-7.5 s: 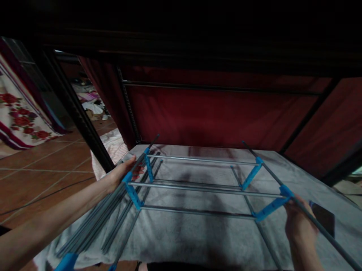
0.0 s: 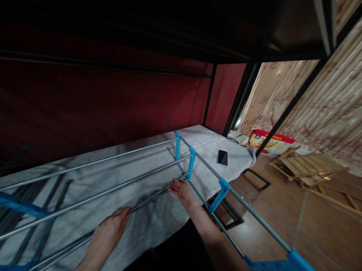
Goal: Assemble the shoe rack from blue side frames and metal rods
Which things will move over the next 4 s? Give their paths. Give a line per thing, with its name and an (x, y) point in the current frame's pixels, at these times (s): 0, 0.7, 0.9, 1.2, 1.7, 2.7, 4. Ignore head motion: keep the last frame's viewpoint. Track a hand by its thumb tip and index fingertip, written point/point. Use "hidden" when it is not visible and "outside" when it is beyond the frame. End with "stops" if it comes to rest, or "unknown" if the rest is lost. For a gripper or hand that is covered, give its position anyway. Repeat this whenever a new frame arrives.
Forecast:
shoe rack with blue side frames and metal rods: (135, 179) (135, 179) (135, 179) (135, 179) (135, 179) (135, 179) (124, 199)
gray metal rod: (130, 212) (124, 214) (123, 218) (115, 222) (122, 201) (121, 190) (127, 180)
left hand: (127, 214)/(131, 210) (128, 214)/(135, 208) (126, 216)/(134, 208) (100, 235)/(111, 221) (109, 214)/(115, 205) (109, 204)/(117, 193) (8, 215)/(45, 209)
right hand: (174, 181)/(174, 181) (161, 199)/(155, 194) (157, 198)/(149, 196) (154, 200)/(147, 200) (152, 181)/(146, 181) (146, 178)/(141, 177) (135, 179)/(129, 177)

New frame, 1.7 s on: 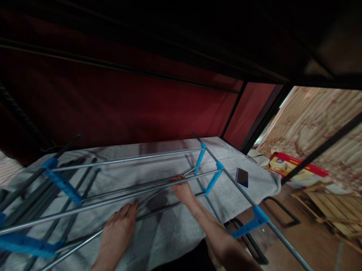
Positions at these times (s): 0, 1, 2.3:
shoe rack with blue side frames and metal rods: (159, 188) (159, 188) (148, 200)
gray metal rod: (144, 201) (143, 189) (148, 180)
left hand: (134, 213)/(138, 204) (132, 201)/(140, 192) (55, 191)/(80, 192)
right hand: (173, 187)/(167, 185) (167, 182)/(163, 180) (156, 180)/(150, 178)

